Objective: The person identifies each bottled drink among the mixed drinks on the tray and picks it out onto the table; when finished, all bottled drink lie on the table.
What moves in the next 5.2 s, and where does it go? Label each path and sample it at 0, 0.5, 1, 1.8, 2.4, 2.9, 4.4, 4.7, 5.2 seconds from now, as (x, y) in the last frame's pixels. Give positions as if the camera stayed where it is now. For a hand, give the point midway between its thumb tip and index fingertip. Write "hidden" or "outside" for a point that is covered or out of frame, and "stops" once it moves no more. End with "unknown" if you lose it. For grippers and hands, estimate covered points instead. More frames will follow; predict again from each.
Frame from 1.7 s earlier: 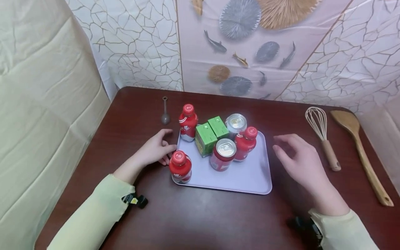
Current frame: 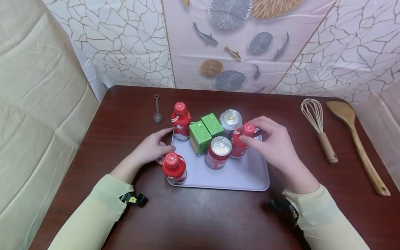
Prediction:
red drink bottle: (241, 141) (251, 136) (268, 126) (279, 123) stops
right hand: (246, 132) (258, 124) (279, 114) (292, 109) (292, 110) (292, 111) (240, 135) (220, 146) (184, 155)

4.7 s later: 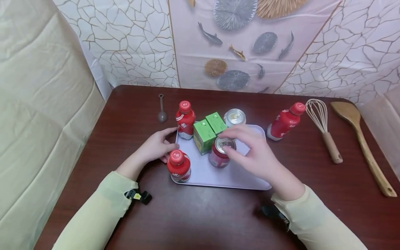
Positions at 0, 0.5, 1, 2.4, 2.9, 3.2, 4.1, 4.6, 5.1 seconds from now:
red drink bottle: (179, 166) (179, 166) (179, 167) (184, 168) (193, 168) (201, 170) (223, 172) (239, 170) (259, 158)
right hand: (224, 144) (189, 153) (180, 161) (182, 167) (191, 167) (199, 169) (224, 170) (243, 166) (268, 150)

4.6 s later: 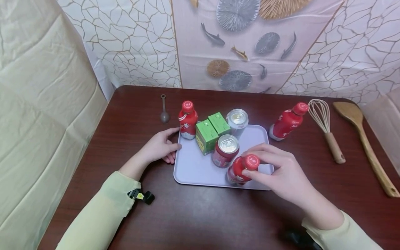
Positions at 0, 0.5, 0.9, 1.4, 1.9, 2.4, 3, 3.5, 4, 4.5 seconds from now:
red drink bottle: (242, 169) (262, 157) (281, 147) (291, 142) stops
right hand: (246, 165) (271, 150) (293, 136) (304, 130) (301, 131) (301, 129) (295, 114) (252, 112) (206, 114) (194, 112)

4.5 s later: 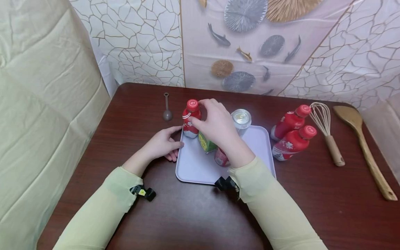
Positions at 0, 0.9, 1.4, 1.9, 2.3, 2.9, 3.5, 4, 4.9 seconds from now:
red drink bottle: (191, 119) (189, 121) (188, 118) (186, 131) (189, 149) (218, 169) (267, 178) (296, 172) (300, 169)
right hand: (198, 111) (193, 111) (191, 108) (188, 123) (191, 142) (221, 163) (278, 172) (310, 163) (313, 159)

